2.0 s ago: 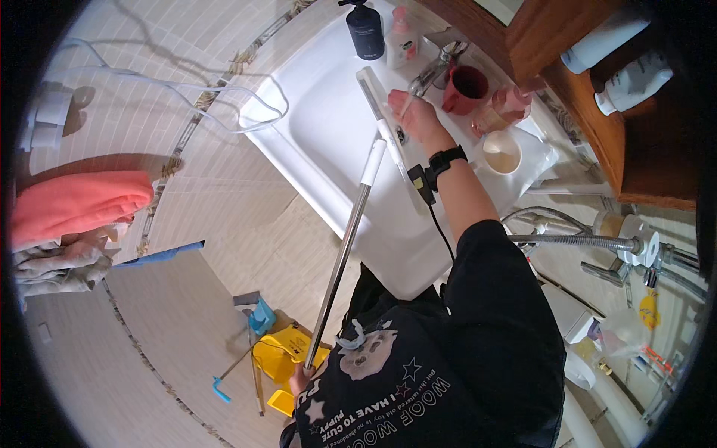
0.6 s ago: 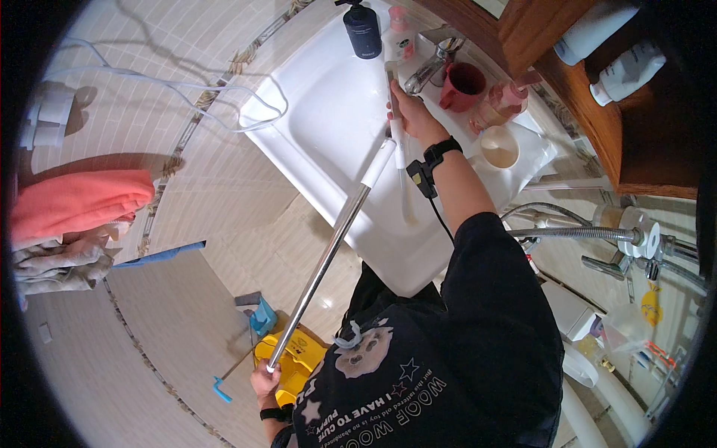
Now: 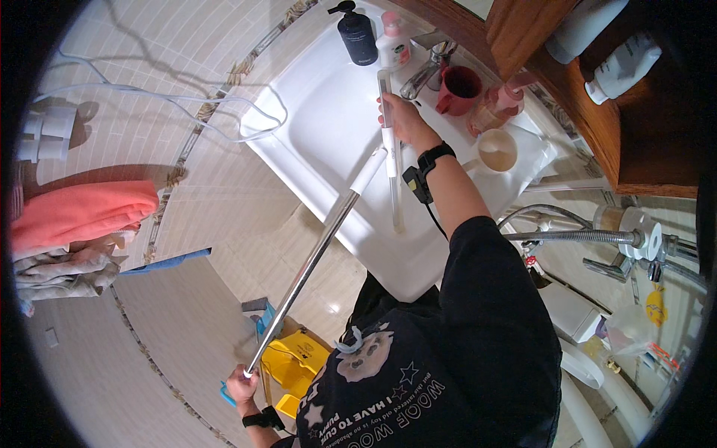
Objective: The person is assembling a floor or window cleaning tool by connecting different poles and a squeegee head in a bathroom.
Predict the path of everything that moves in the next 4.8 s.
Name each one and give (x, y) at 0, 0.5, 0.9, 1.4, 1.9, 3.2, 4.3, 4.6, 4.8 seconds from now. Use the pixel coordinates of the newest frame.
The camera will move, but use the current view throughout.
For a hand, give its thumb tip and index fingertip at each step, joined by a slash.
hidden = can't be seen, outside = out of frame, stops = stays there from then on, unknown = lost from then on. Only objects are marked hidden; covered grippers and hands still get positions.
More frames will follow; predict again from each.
white squeegee with long metal handle: (348, 202) (339, 202) (337, 205) (324, 176) (317, 162) (326, 204) (321, 206) (319, 207) (324, 204)
left hand: (256, 371)/(247, 371) (244, 372)/(236, 377) (242, 374)/(233, 376) (173, 381)/(157, 376) (139, 390)/(118, 381) (292, 383)/(285, 380) (303, 379)/(294, 374) (305, 381)/(296, 377) (310, 379)/(301, 374)
right hand: (386, 92)/(379, 102) (382, 95)/(368, 105) (378, 94)/(371, 96) (376, 94)/(377, 93) (383, 82)/(368, 82) (397, 120)/(396, 121) (394, 132)/(390, 130) (383, 142)/(382, 142) (373, 133)/(389, 144)

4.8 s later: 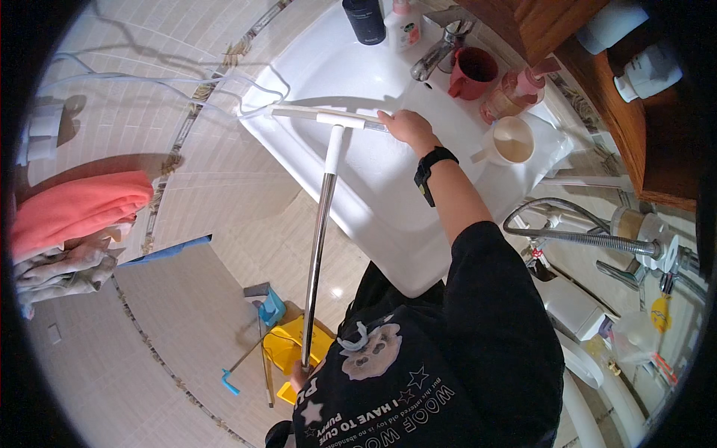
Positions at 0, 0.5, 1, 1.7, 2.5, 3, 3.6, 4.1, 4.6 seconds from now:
white squeegee with long metal handle: (327, 188) (354, 195) (358, 200) (374, 192) (369, 202) (367, 201) (374, 198) (376, 200) (359, 195)
left hand: (311, 369)/(303, 364) (319, 372)/(310, 368) (309, 377)/(301, 373) (307, 368)/(299, 364) (302, 369)/(294, 363) (304, 367)/(297, 363) (307, 365)/(299, 360) (302, 366)/(295, 362) (233, 340)/(229, 338)
right hand: (380, 114)/(396, 126) (386, 121)/(393, 130) (381, 120)/(386, 138) (372, 110)/(382, 121) (373, 127)/(374, 127) (383, 108)/(380, 108) (403, 84)/(391, 88) (361, 118)/(377, 123) (354, 122)/(375, 128)

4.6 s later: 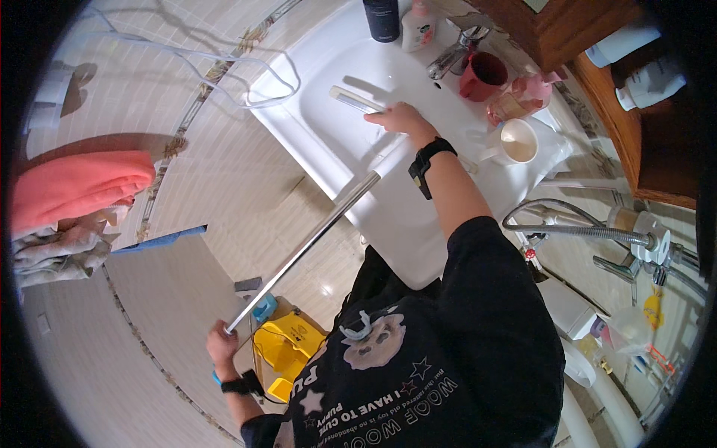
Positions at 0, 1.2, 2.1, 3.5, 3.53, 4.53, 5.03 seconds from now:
left hand: (231, 331)/(226, 329) (374, 173)/(373, 164) (372, 187)/(371, 173) (374, 192)/(374, 176) stops
right hand: (366, 113)/(385, 121) (411, 115)/(421, 118) (391, 86)/(398, 101) (402, 96)/(401, 97) (404, 94)/(402, 95) (434, 93)/(377, 84) (394, 117)/(398, 126)

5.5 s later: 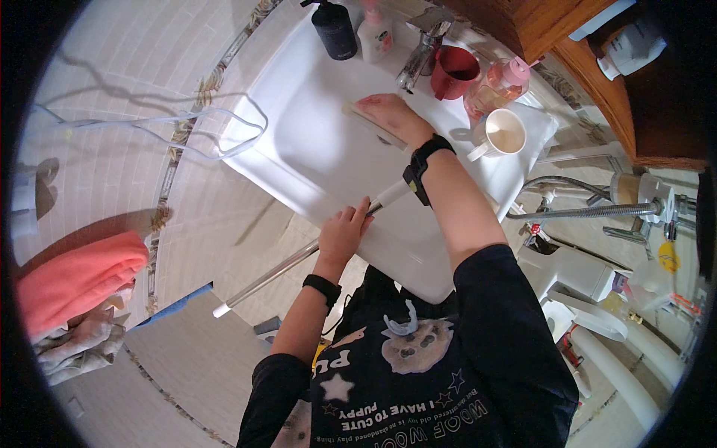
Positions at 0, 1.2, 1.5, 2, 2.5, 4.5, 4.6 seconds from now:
white squeegee with long metal handle: (371, 208) (373, 210) (372, 208) (372, 208) (377, 205) (341, 175) (341, 175)
left hand: (370, 219)/(366, 199) (371, 220)/(367, 200) (369, 219)/(365, 199) (372, 219)/(366, 200) (374, 218)/(369, 198) (341, 186)/(334, 169) (340, 186)/(334, 169)
right hand: (359, 105)/(360, 108) (374, 126)/(374, 125) (411, 147)/(412, 145) (400, 145)/(403, 141) (387, 135)/(392, 134) (399, 130)/(400, 122) (399, 129)/(399, 121)

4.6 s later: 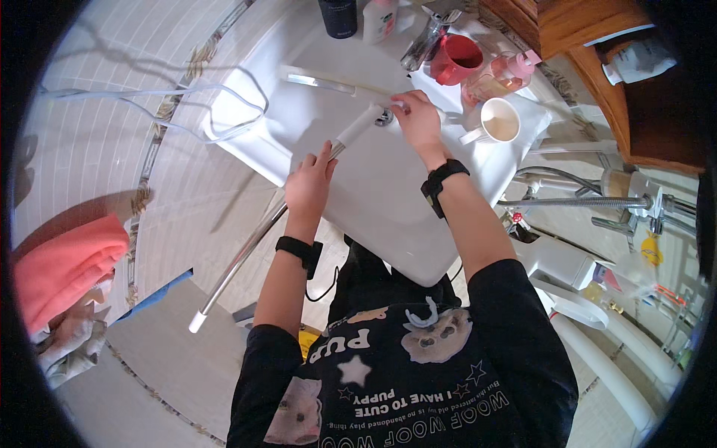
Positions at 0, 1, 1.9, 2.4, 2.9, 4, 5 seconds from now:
white squeegee with long metal handle: (335, 151) (323, 165) (319, 172) (307, 168) (306, 176) (291, 227) (315, 177)
left hand: (334, 163)/(328, 145) (322, 177)/(319, 156) (316, 184)/(314, 164) (306, 181)/(302, 161) (294, 190)/(301, 169) (279, 245)/(280, 221) (311, 198)/(305, 175)
right hand: (396, 108)/(396, 101) (357, 90)/(358, 99) (411, 77)/(401, 74) (390, 95)/(389, 108) (385, 127)/(377, 132) (400, 240)/(381, 206) (420, 145)/(414, 134)

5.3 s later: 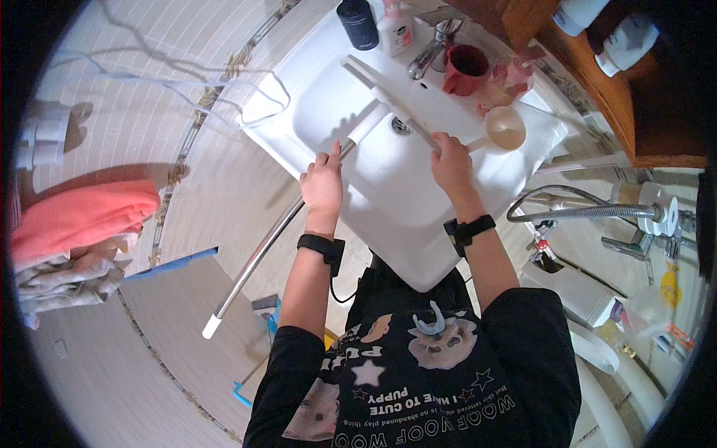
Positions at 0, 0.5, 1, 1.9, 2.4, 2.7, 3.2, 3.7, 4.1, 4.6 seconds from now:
white squeegee with long metal handle: (344, 150) (348, 145) (356, 152) (329, 165) (311, 165) (297, 165) (288, 162) (279, 169) (289, 172) (288, 179)
left hand: (337, 167)/(336, 144) (341, 164)/(340, 140) (346, 166)/(348, 144) (320, 183)/(320, 160) (308, 182)/(301, 161) (298, 181)/(286, 162) (291, 180)/(276, 161) (284, 185)/(269, 168) (292, 189)/(278, 172) (292, 196)/(277, 178)
right hand: (435, 150)/(436, 135) (439, 148)/(438, 132) (450, 168)/(450, 148) (427, 172)/(430, 145) (430, 156)/(439, 145) (438, 142)/(430, 140) (442, 130)/(427, 127) (406, 131)/(401, 129) (418, 114)/(406, 123) (418, 121)/(410, 123)

